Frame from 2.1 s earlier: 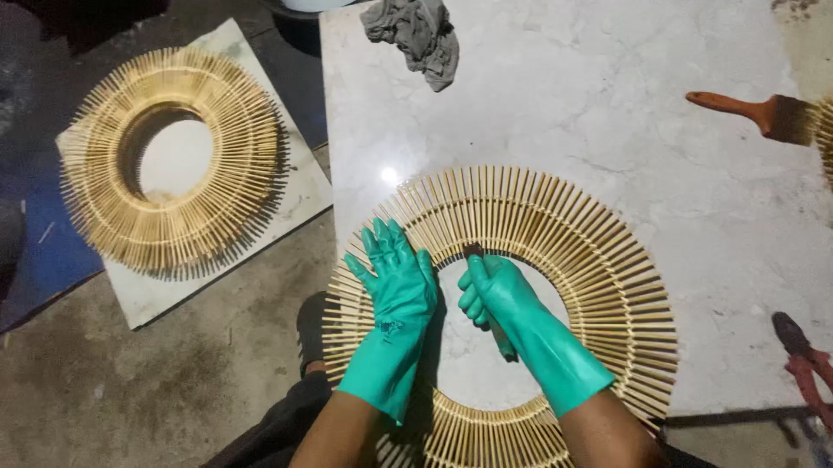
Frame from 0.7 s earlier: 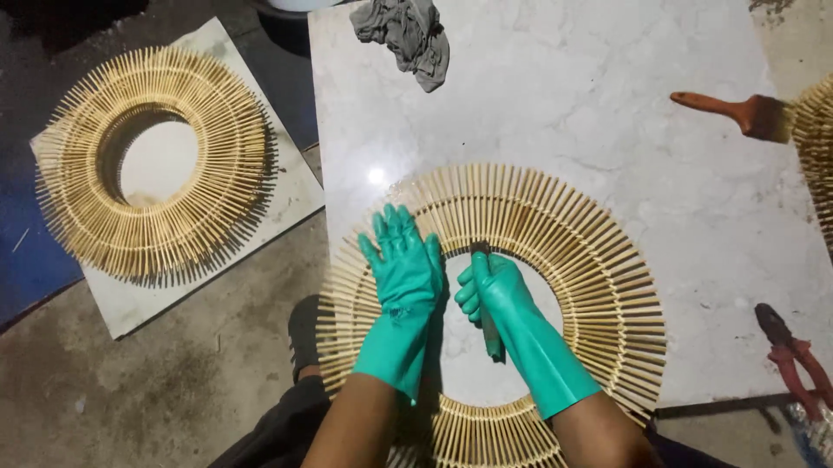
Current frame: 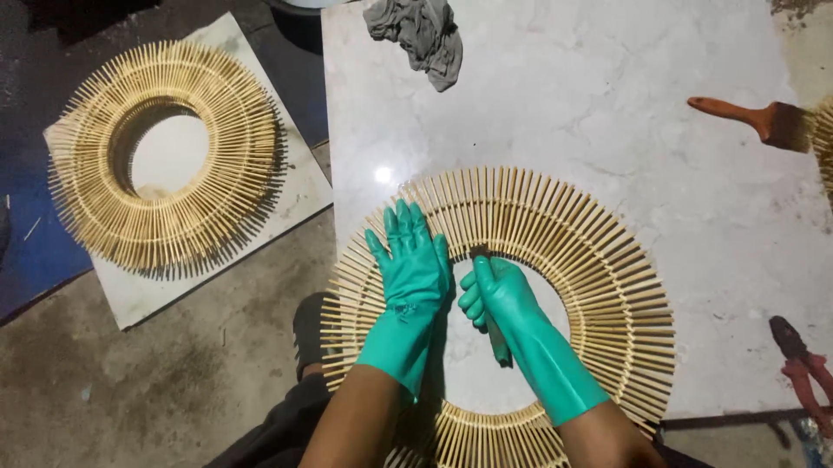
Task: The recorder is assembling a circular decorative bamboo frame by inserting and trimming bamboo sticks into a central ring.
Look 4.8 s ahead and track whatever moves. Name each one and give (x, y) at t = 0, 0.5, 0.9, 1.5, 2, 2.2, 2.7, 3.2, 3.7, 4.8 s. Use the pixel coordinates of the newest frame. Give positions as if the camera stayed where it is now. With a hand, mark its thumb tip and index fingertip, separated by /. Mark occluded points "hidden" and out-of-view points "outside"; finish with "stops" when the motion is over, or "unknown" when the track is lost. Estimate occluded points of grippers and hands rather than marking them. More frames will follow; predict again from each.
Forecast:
green-handled knife: (492, 306) (492, 305) (493, 310) (493, 309) (489, 306) (486, 304) (487, 305) (486, 303) (489, 301) (493, 283)
right hand: (478, 259)/(470, 284) (479, 260)/(470, 284) (484, 263)/(473, 284) (486, 261)/(473, 284) (473, 262)/(466, 286) (471, 262)/(464, 285) (474, 260)/(465, 284) (473, 257)/(463, 282) (474, 251)/(465, 280) (474, 229)/(467, 261)

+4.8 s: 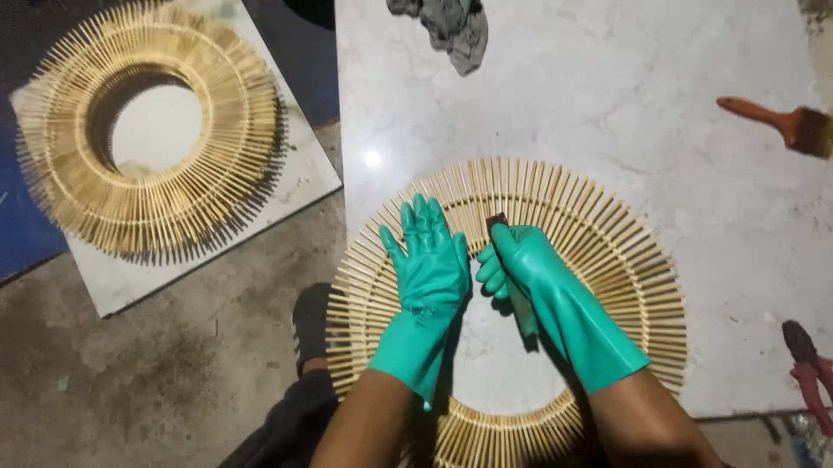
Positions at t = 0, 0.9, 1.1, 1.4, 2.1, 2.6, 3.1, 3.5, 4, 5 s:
green-handled knife: (513, 281) (514, 271) (514, 302) (506, 305) stops
right hand: (495, 224)/(486, 257) (486, 215)/(480, 255) (501, 254)/(489, 279) (493, 256)/(481, 282) (500, 258)/(486, 282) (501, 265)/(488, 287) (491, 257)/(480, 283) (493, 257)/(483, 284) (496, 261)/(485, 286) (489, 261)/(480, 287)

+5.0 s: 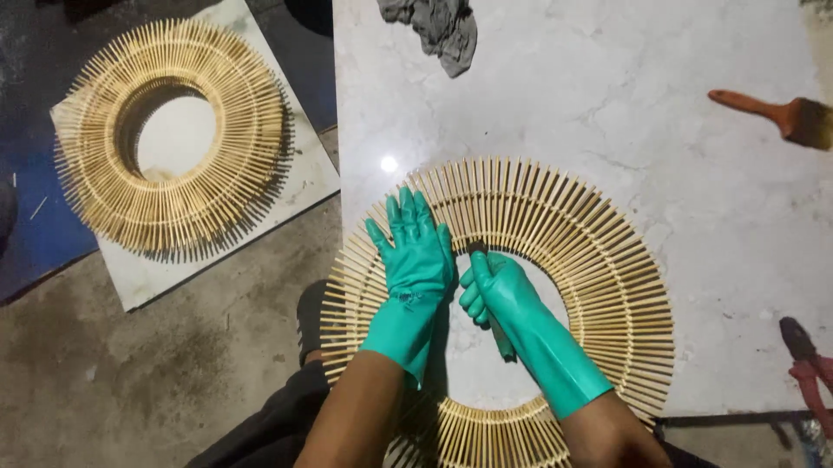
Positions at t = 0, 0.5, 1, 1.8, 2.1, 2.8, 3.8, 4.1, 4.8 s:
left hand: (444, 229)/(413, 194) (444, 228)/(413, 193) (444, 231)/(413, 196) (436, 244)/(390, 211) (442, 234)/(406, 202) (438, 234)/(406, 203) (439, 236)/(406, 204) (430, 242)/(392, 215) (440, 234)/(407, 202)

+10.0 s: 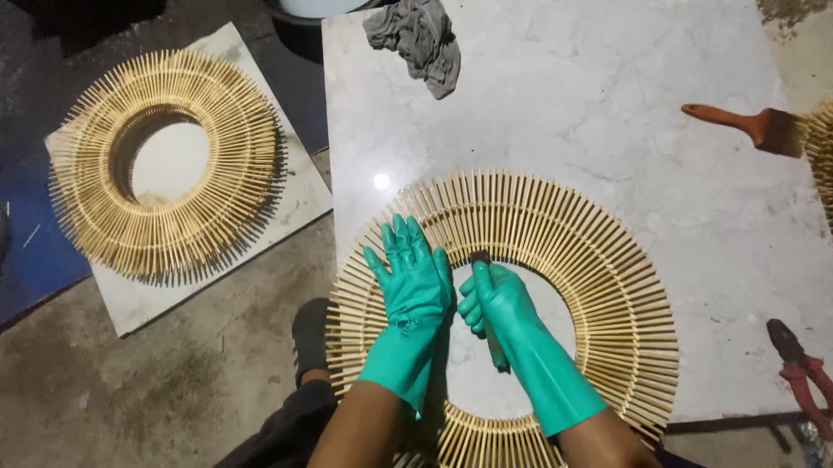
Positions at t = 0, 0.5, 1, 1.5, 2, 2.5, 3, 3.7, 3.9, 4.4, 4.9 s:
green-handled knife: (491, 311) (491, 306) (502, 322) (493, 318) (483, 309) (492, 284) (496, 309) (496, 304) (498, 309) (501, 310) (529, 277)
right hand: (479, 262)/(469, 287) (479, 259)/(469, 285) (501, 279)/(487, 295) (481, 272)/(472, 295) (468, 268)/(461, 293) (474, 242)/(468, 270) (485, 264)/(475, 286) (484, 263)/(473, 288) (489, 265)/(478, 288) (494, 263)/(482, 286) (511, 235)/(507, 249)

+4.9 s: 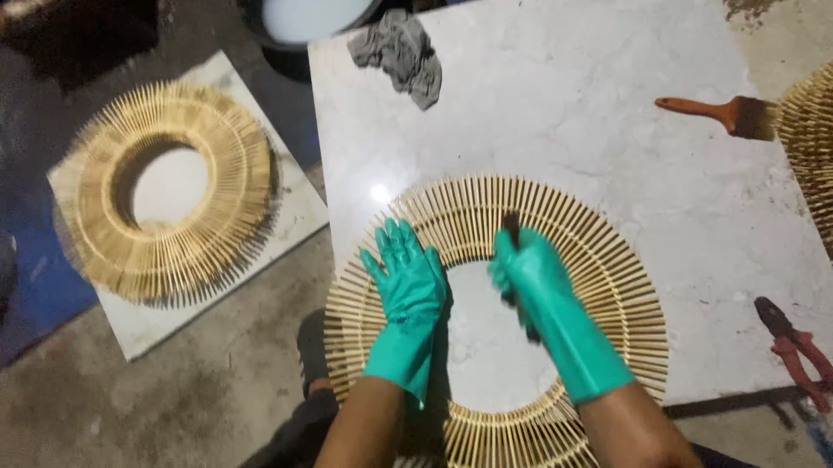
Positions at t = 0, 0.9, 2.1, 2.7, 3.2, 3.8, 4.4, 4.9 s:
green-handled knife: (521, 274) (491, 233) (499, 305) (498, 306) (499, 310) (503, 309) (495, 302) (489, 288)
left hand: (432, 252)/(399, 224) (429, 251)/(393, 223) (428, 253)/(393, 224) (427, 252)/(393, 223) (428, 253)/(395, 225) (434, 253)/(398, 225) (454, 257)/(422, 217) (460, 263)/(429, 216)
right hand: (500, 235)/(497, 249) (471, 218)/(486, 217) (485, 266)/(478, 287) (488, 264)/(479, 285) (491, 269)/(482, 288) (495, 267)/(485, 288) (477, 266)/(473, 286) (467, 263)/(471, 283)

